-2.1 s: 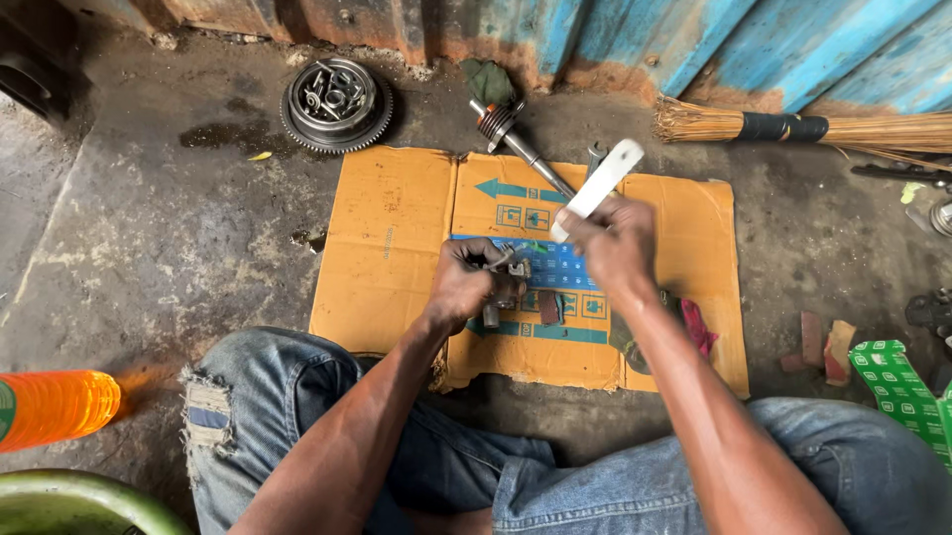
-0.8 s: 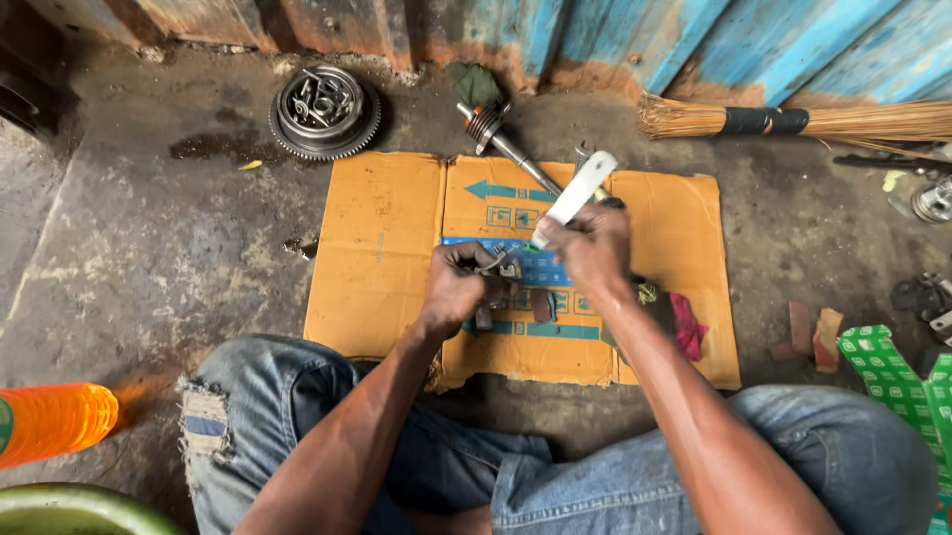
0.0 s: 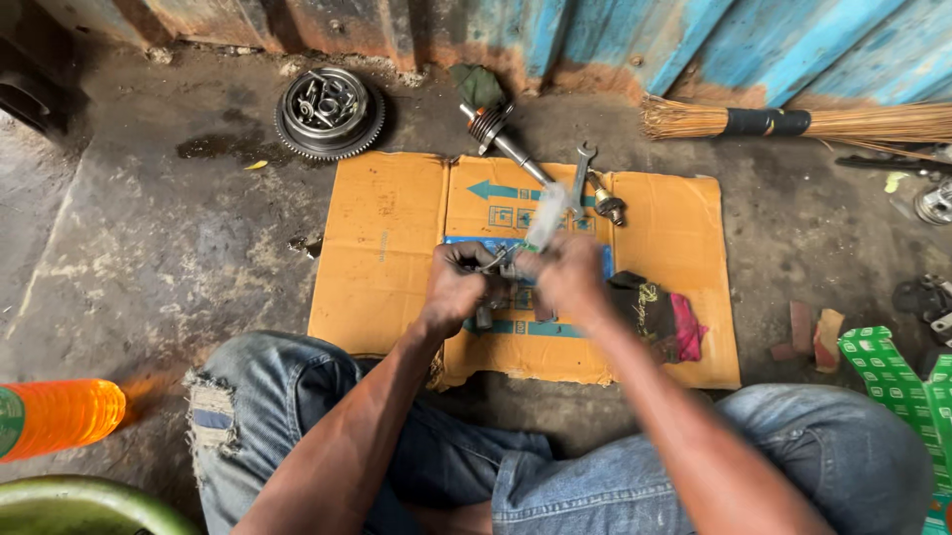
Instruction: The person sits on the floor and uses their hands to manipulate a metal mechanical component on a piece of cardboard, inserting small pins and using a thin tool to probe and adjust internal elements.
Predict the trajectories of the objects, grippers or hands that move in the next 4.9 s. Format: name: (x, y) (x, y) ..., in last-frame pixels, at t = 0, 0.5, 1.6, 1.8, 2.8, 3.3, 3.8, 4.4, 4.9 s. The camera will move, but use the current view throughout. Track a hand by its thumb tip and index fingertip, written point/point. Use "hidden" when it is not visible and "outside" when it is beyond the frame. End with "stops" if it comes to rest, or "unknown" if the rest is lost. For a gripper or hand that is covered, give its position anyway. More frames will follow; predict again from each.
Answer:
silver metal housing with short wire: (495, 288) (498, 290) (499, 309) (488, 309) (488, 279) (494, 288) (494, 279) (494, 280) (495, 289)
left hand: (502, 284)/(497, 277) (507, 289)/(495, 280) (512, 287)/(511, 276) (494, 245)/(505, 267) (509, 284)/(500, 273) (515, 284)/(507, 275) (511, 289)/(502, 280) (508, 288)/(500, 279) (512, 295)/(504, 285)
right hand: (526, 259)/(529, 253) (535, 255)/(536, 244) (537, 239)/(531, 246) (522, 244)/(517, 252) (524, 245)/(524, 234) (532, 261)/(523, 251) (540, 259)/(537, 245) (534, 255)/(541, 245) (535, 256)/(529, 250)

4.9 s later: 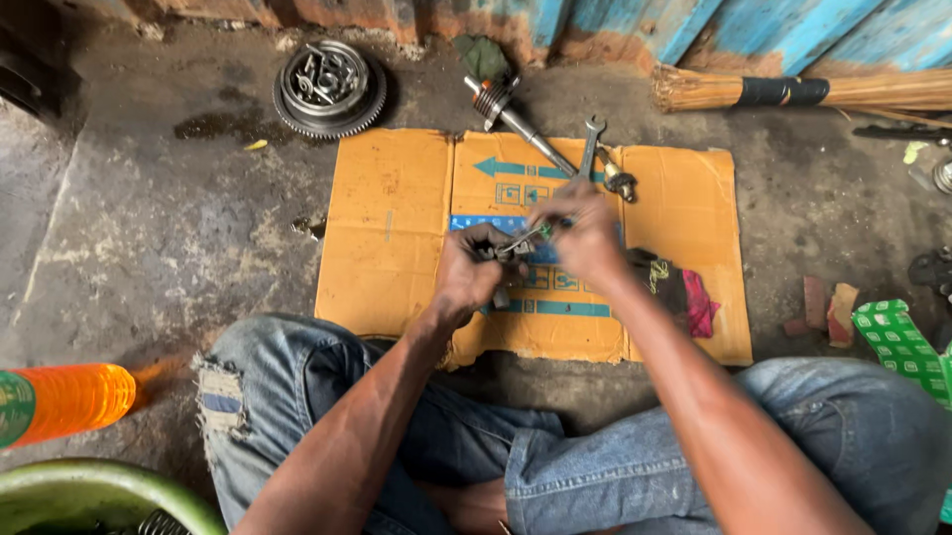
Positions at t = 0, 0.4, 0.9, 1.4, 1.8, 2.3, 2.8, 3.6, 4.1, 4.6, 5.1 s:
silver metal housing with short wire: (504, 265) (507, 261) (507, 261) (486, 286) (495, 301) (500, 309) (500, 310) (507, 294) (509, 298) (504, 293) (507, 289)
small reddish-brown sandpaper piece: hidden hidden hidden (554, 219) (514, 252) (523, 267) (522, 254) hidden hidden (517, 245) hidden
left hand: (522, 270)/(514, 261) (501, 234)/(496, 242) (523, 249)/(514, 252) (475, 215)/(509, 220) (510, 220)/(528, 245) (519, 245)/(528, 263) (516, 245)/(522, 266) (500, 245)/(519, 245) (506, 244)/(529, 248) (502, 236)/(517, 246) (510, 234)/(528, 236)
right hand: (545, 230)/(539, 224) (549, 227)/(549, 218) (538, 244)/(537, 230) (550, 205)/(547, 203) (506, 231)/(507, 225) (509, 242)/(508, 242) (506, 233)/(508, 232) (529, 244)/(506, 249) (534, 243)/(504, 246) (512, 242)/(507, 229) (511, 241)/(509, 235)

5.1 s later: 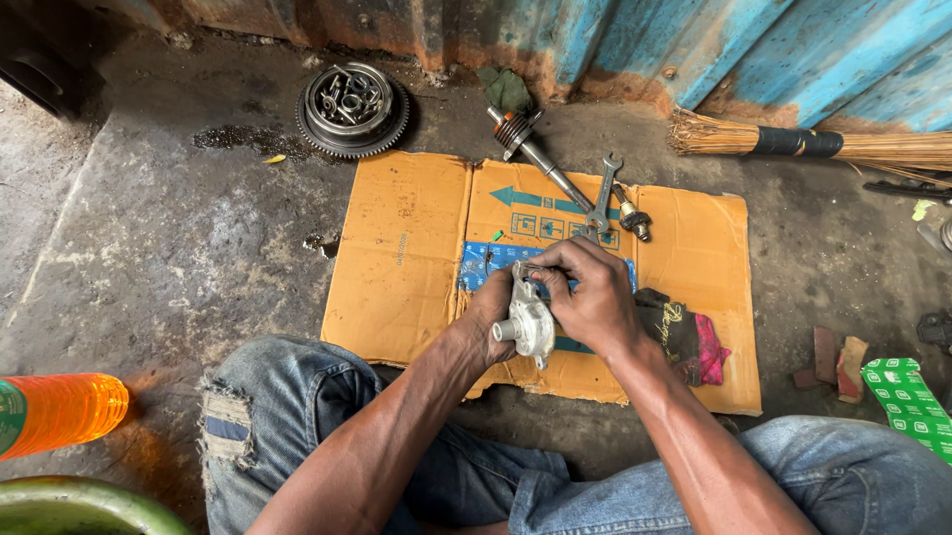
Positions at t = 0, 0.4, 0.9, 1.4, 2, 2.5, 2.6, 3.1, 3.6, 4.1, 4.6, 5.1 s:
left hand: (533, 263)/(552, 267) (526, 272)/(543, 282) (521, 273)/(541, 278) (521, 267)/(543, 274) (516, 276)/(541, 277) (522, 271)/(545, 274) (522, 272)/(546, 273) (526, 263)/(547, 271) (522, 267)/(546, 272) (524, 259)/(549, 263) (520, 273)/(546, 276) (531, 255)/(546, 272)
right hand: (538, 272)/(537, 265) (534, 278)/(539, 271) (534, 281)/(534, 272) (536, 275)/(540, 273) (535, 273)/(533, 266) (544, 273)/(539, 276) (540, 277)/(535, 277) (544, 272)/(550, 266) (535, 272)/(539, 265) (537, 273)/(544, 273) (537, 278)/(544, 276) (570, 262)/(567, 259)

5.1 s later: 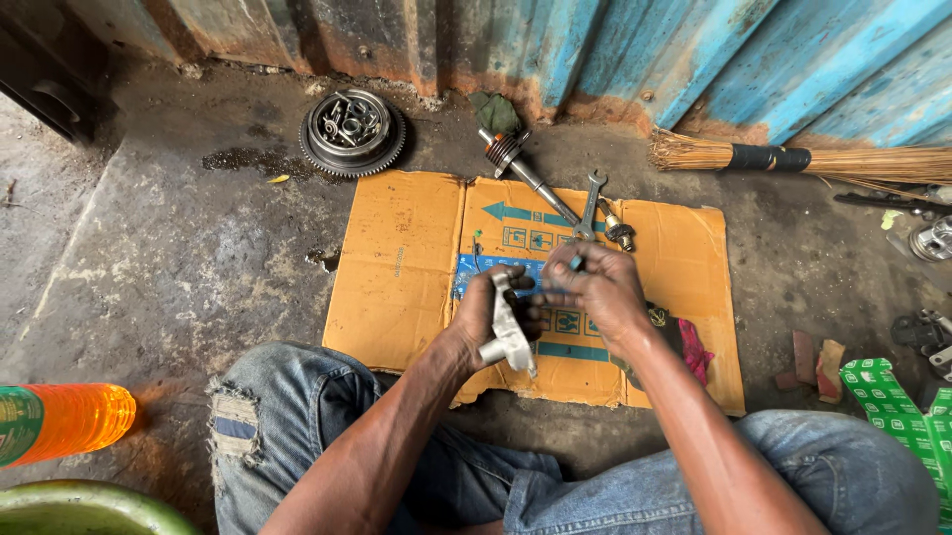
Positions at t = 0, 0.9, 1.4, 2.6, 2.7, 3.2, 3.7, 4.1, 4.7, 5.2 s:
silver metal housing with short wire: (507, 324) (537, 321) (520, 331) (531, 337) (539, 348) (522, 331) stops
small reddish-brown sandpaper piece: (556, 276) (563, 288) (533, 297) (519, 310) (521, 291) hidden hidden hidden hidden hidden
left hand: (518, 264)/(532, 280) (484, 251)/(561, 288) (484, 253)/(543, 283) (512, 277)/(554, 291) (512, 279)/(555, 293) (487, 262)/(541, 289) (501, 263)/(550, 288) (500, 257)/(548, 282) (502, 262)/(546, 286) (499, 273)/(525, 275)
right hand: (553, 269)/(551, 266) (553, 297)/(563, 293) (537, 284)/(534, 273) (517, 290)/(514, 280) (522, 283)/(519, 272) (508, 296)/(513, 295) (515, 297)/(517, 290) (511, 294)/(509, 285) (517, 301)/(517, 293) (529, 295)/(502, 292)

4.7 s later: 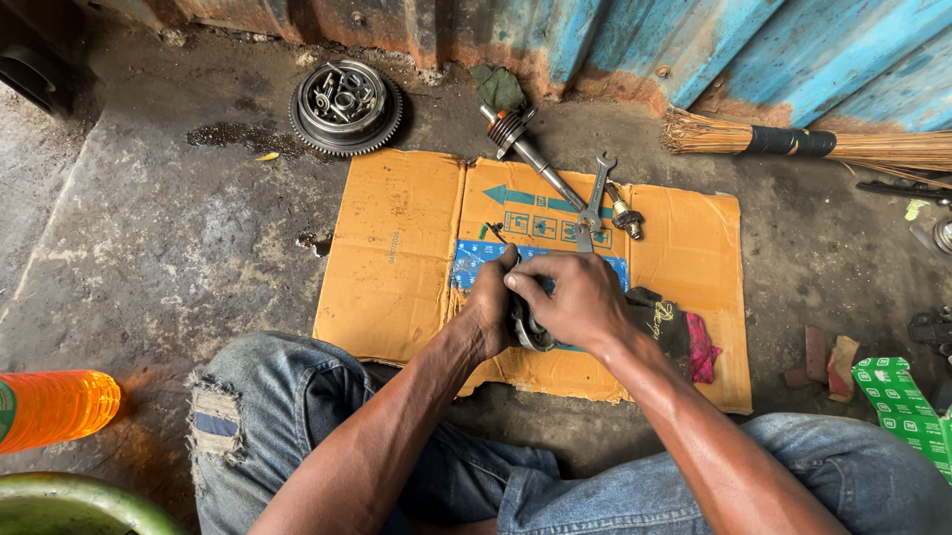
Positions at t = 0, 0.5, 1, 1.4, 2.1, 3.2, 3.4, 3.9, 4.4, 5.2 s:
silver metal housing with short wire: (528, 320) (529, 318) (527, 318) (528, 319) (525, 315) (525, 319) (526, 318) (526, 321) (523, 322) (517, 298)
left hand: (508, 246)/(554, 272) (504, 257)/(531, 260) (507, 249)/(550, 272) (507, 246)/(553, 276) (507, 250)/(546, 271) (505, 241)/(549, 277) (501, 250)/(541, 275) (503, 244)/(545, 270) (504, 240)/(544, 278) (483, 220)/(539, 258)
right hand: (523, 287)/(523, 279) (537, 283)/(508, 279) (529, 277)/(512, 263) (521, 285)/(524, 271) (512, 288)/(521, 268) (523, 289)/(519, 274) (524, 283)/(523, 268) (522, 282)/(528, 272) (537, 289)/(518, 272) (561, 282)/(561, 266)

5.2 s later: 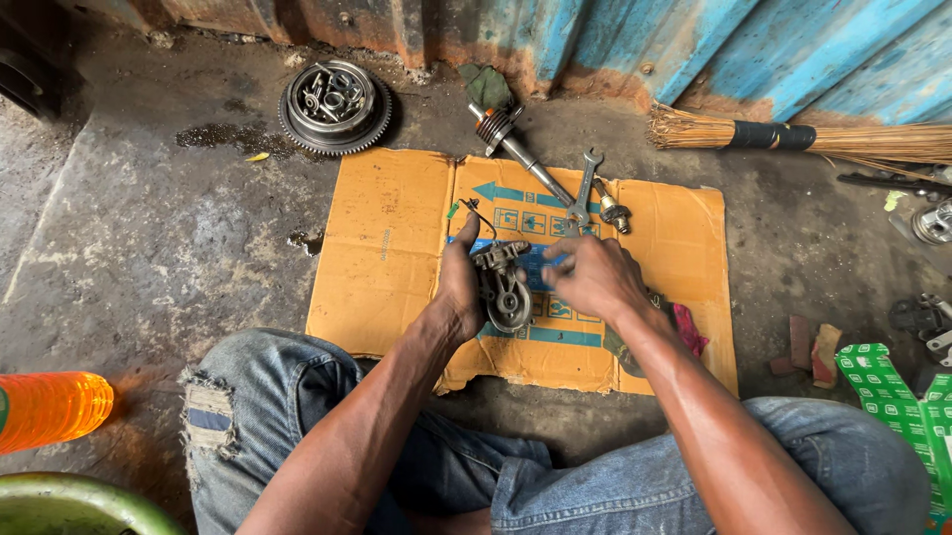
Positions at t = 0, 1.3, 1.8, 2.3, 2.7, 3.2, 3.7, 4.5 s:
right hand: (547, 272)/(548, 257) (533, 257)/(538, 240) (534, 265)/(524, 261) (540, 267)/(540, 262) (522, 275)/(525, 263) (540, 268)/(538, 266) (548, 254)/(539, 237) (549, 264)/(526, 262)

